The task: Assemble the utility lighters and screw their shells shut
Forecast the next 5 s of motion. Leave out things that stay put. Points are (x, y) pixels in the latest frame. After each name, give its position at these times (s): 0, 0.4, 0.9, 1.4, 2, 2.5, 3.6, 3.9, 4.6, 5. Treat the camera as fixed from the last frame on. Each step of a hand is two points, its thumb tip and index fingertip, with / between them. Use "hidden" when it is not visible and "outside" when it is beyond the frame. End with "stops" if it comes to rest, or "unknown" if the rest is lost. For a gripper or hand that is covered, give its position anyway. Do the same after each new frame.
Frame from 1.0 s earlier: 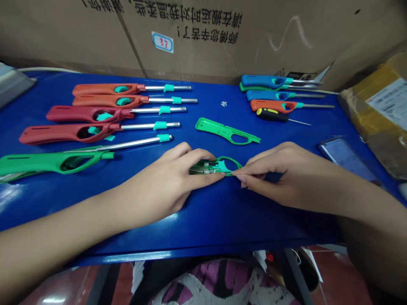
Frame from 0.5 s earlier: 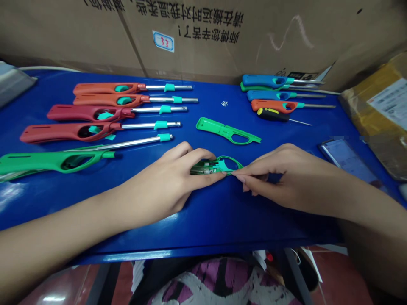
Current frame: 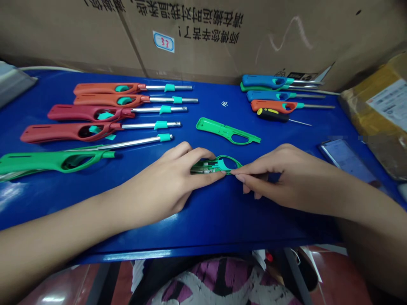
green lighter shell half: (226, 132) (226, 132) (226, 132) (226, 132) (235, 121) (227, 139) (216, 149) (216, 156) (214, 162) (214, 163)
left hand: (193, 178)/(228, 173) (193, 179)/(227, 174) (194, 179)/(228, 174) (194, 177)/(224, 174) (205, 170)/(221, 159) (197, 161)/(195, 133) (200, 163)/(209, 138) (199, 172)/(208, 149) (197, 173)/(205, 159) (196, 171)/(203, 159)
right hand: (240, 180)/(241, 191) (241, 182)/(243, 194) (241, 181)/(242, 194) (244, 152)/(242, 163) (249, 128)/(251, 130) (247, 123)/(253, 129) (238, 142)/(226, 138) (237, 148)/(224, 142) (227, 175)/(221, 157) (227, 172)/(219, 156)

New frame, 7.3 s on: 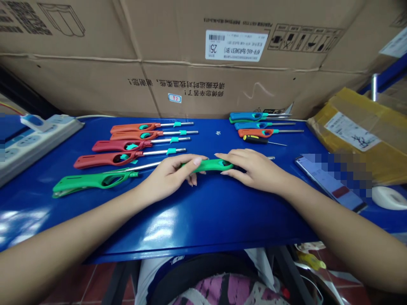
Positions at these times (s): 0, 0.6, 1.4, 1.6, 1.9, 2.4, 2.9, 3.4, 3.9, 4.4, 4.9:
green utility lighter body with metal nozzle: (212, 167) (211, 174) (205, 161) (207, 163) (205, 167) (203, 165) (195, 158) (201, 167) (203, 170) (202, 168) (211, 164)
green lighter shell half: (211, 164) (208, 172) (200, 157) (202, 159) (200, 166) (198, 164) (191, 157) (198, 168) (201, 171) (198, 169) (208, 164)
left hand: (204, 161)/(208, 162) (208, 181)/(213, 170) (199, 158)/(193, 155) (199, 159)/(194, 157) (205, 172)/(202, 166) (201, 170)/(199, 165) (195, 163)/(191, 161) (206, 167)/(199, 176) (206, 169)/(200, 179) (205, 170)/(199, 177) (200, 171)/(208, 162)
right hand: (222, 173)/(214, 157) (221, 179)/(211, 170) (225, 168)/(221, 164) (226, 167)/(227, 168) (226, 169)/(225, 169) (230, 170)/(230, 158) (233, 161)/(232, 162) (229, 166)/(225, 164) (230, 167)/(226, 170) (226, 170)/(222, 169) (239, 161)/(230, 163)

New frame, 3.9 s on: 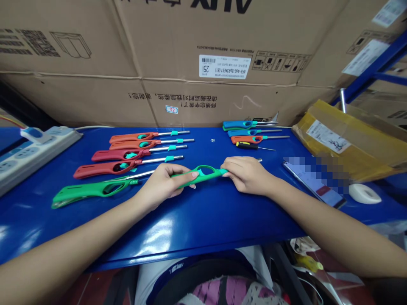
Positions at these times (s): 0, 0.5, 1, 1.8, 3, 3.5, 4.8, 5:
green utility lighter body with metal nozzle: (200, 175) (199, 173) (207, 169) (211, 180) (217, 189) (219, 189) (228, 186) (228, 186)
green lighter shell half: (198, 176) (196, 174) (204, 169) (208, 180) (216, 190) (217, 190) (226, 187) (226, 187)
black and yellow screwdriver: (250, 146) (250, 146) (250, 146) (243, 148) (211, 167) (213, 164) (238, 146) (233, 149)
left hand: (203, 174)/(197, 183) (202, 175)/(197, 182) (197, 176)/(204, 168) (193, 187)/(197, 180) (205, 198)/(211, 186) (206, 198)/(211, 185) (208, 184)/(208, 178) (205, 179)/(206, 179)
right hand: (224, 172)/(222, 174) (221, 174)/(217, 174) (233, 166)/(225, 168) (243, 154)/(241, 148) (212, 171)/(200, 164) (213, 168)/(202, 161) (253, 128)/(242, 137) (248, 131)/(238, 141)

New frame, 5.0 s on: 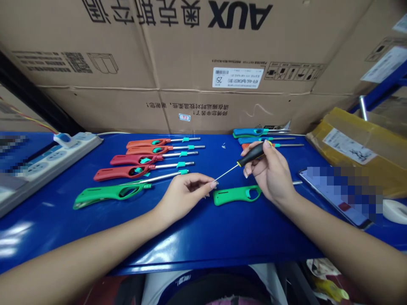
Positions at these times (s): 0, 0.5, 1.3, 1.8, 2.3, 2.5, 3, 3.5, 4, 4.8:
black and yellow screwdriver: (248, 157) (250, 159) (250, 162) (253, 165) (250, 169) (250, 169) (250, 171) (248, 172) (245, 174) (228, 170)
tiny silver screw: (214, 180) (215, 185) (215, 191) (219, 194) (218, 195) (218, 195) (218, 196) (217, 196) (217, 196) (215, 199)
left hand: (218, 186)/(218, 186) (218, 189)/(217, 189) (218, 195)/(220, 185) (222, 206)/(226, 187) (221, 205)/(227, 189) stops
right hand: (264, 139)/(252, 148) (268, 139)/(253, 149) (263, 146)/(253, 152) (268, 150)/(254, 154) (262, 157)/(250, 160) (264, 159)/(249, 161) (261, 162)/(250, 162) (260, 166)/(249, 163) (257, 169)/(245, 164) (230, 168)/(219, 143)

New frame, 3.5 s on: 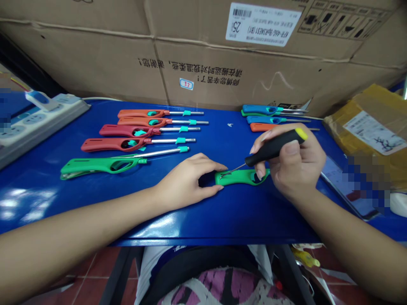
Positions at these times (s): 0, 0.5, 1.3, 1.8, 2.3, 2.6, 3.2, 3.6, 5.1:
black and yellow screwdriver: (267, 151) (264, 153) (243, 145) (239, 149) (253, 155) (245, 147) (243, 151) (243, 147) (242, 148)
right hand: (284, 144)/(267, 140) (279, 147)/(262, 142) (242, 144)/(233, 109) (245, 147)/(232, 120) (237, 157)/(233, 133) (245, 147)/(237, 110) (244, 148)/(232, 117) (248, 144)/(234, 117) (242, 144)/(233, 122)

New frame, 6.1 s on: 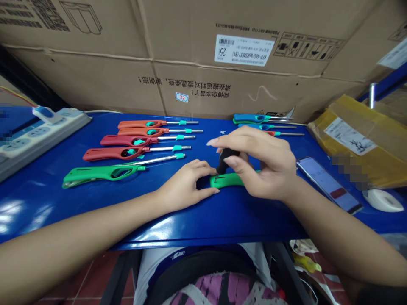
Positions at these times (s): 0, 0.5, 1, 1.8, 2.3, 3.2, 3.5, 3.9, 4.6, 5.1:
green utility lighter body with metal nozzle: (235, 180) (235, 180) (233, 180) (234, 179) (236, 178) (230, 173) (223, 156) (260, 124) stops
green lighter shell half: (233, 181) (234, 181) (232, 181) (233, 180) (235, 179) (228, 174) (222, 156) (257, 124) stops
black and yellow screwdriver: (225, 161) (235, 153) (228, 158) (234, 158) (229, 154) (237, 147) (240, 161) (242, 153) (239, 152) (260, 138)
left hand: (219, 190)/(221, 177) (220, 191)/(224, 176) (220, 190)/(222, 178) (220, 191)/(223, 178) (220, 191)/(224, 176) (214, 180)/(217, 170) (219, 160)/(219, 157) (244, 128)/(243, 122) (246, 124)/(243, 117) (173, 164)/(173, 159)
right hand: (227, 159)/(210, 147) (224, 154)/(218, 142) (228, 159)/(215, 144) (229, 159)/(218, 144) (235, 153)/(214, 142) (246, 129)/(242, 127) (241, 141)/(235, 139) (243, 137)/(240, 136) (241, 130)/(234, 133) (252, 136)/(260, 132)

